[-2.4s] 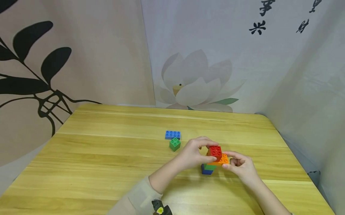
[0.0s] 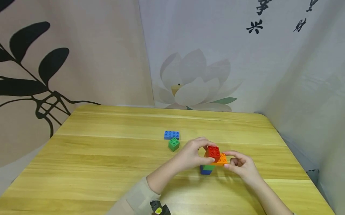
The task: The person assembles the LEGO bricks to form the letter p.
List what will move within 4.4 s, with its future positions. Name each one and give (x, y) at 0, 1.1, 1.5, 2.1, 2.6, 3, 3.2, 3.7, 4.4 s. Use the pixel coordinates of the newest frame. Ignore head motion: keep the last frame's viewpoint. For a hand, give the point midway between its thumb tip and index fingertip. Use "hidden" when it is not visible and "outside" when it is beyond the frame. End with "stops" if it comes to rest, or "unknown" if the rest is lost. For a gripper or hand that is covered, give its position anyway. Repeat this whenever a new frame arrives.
left hand: (212, 153) (180, 140) (175, 140) (173, 142) (173, 143) (173, 143) (173, 143) (174, 141) (178, 139)

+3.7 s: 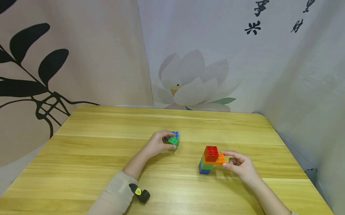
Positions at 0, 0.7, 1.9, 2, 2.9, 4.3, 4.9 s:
green square brick: (174, 142) (178, 139) (202, 136) (205, 137) (227, 145) (227, 153) (227, 155)
stack of orange, green and dark blue bricks: (209, 165) (209, 165) (209, 165) (209, 165) (209, 165) hidden (208, 173)
left hand: (173, 141) (178, 139) (203, 136) (206, 137) (227, 146) (227, 153) (225, 154)

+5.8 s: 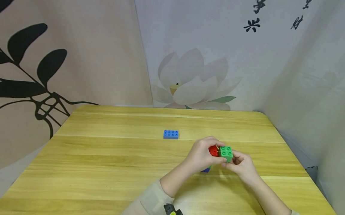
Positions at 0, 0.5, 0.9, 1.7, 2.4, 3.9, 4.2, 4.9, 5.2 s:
stack of orange, green and dark blue bricks: (207, 169) (209, 167) (209, 166) (208, 168) (208, 167) (209, 161) stops
left hand: (223, 153) (222, 151) (222, 150) (223, 151) (223, 151) (188, 132) (176, 125) (166, 127) (165, 129)

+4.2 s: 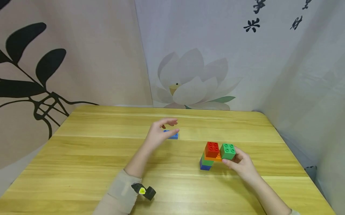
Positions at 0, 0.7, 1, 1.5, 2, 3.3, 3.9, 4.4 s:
light blue flat rectangular brick: (172, 136) (172, 136) (172, 136) (171, 134) (171, 135) (173, 130) (180, 128) (190, 129)
left hand: (176, 125) (166, 127) (164, 129) (164, 133) (164, 133) (167, 130) (173, 128) (182, 129)

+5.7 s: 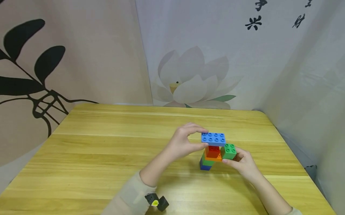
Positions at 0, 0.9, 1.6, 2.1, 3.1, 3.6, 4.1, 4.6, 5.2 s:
light blue flat rectangular brick: (213, 139) (221, 144) (221, 145) stops
left hand: (205, 139) (213, 143) (215, 146) (216, 147) (215, 149) (216, 149) (216, 149) (215, 146) (210, 146)

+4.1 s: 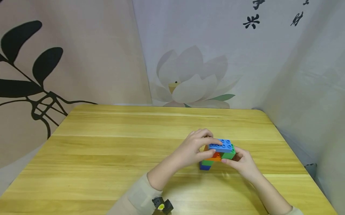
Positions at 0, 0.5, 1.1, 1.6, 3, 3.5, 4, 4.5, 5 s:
red square brick: (216, 155) (215, 155) (214, 155) (212, 153) (205, 143) (203, 139) (200, 138) stops
green square brick: (229, 154) (229, 154) (229, 154) (228, 151) (221, 142) (217, 138) (214, 138) (212, 137) (210, 137)
light blue flat rectangular brick: (220, 146) (219, 146) (219, 146) (217, 142) (211, 132) (208, 129) (205, 129) (202, 129) (201, 130)
stack of orange, green and dark blue bricks: (209, 162) (209, 162) (209, 162) (209, 163) (206, 160) (204, 157) (202, 155) stops
left hand: (215, 148) (214, 145) (209, 146) (207, 143) (201, 131) (199, 129) (196, 128) (195, 129) (194, 132)
right hand: (218, 154) (218, 154) (218, 154) (219, 151) (219, 141) (215, 137) (212, 137) (210, 137) (208, 138)

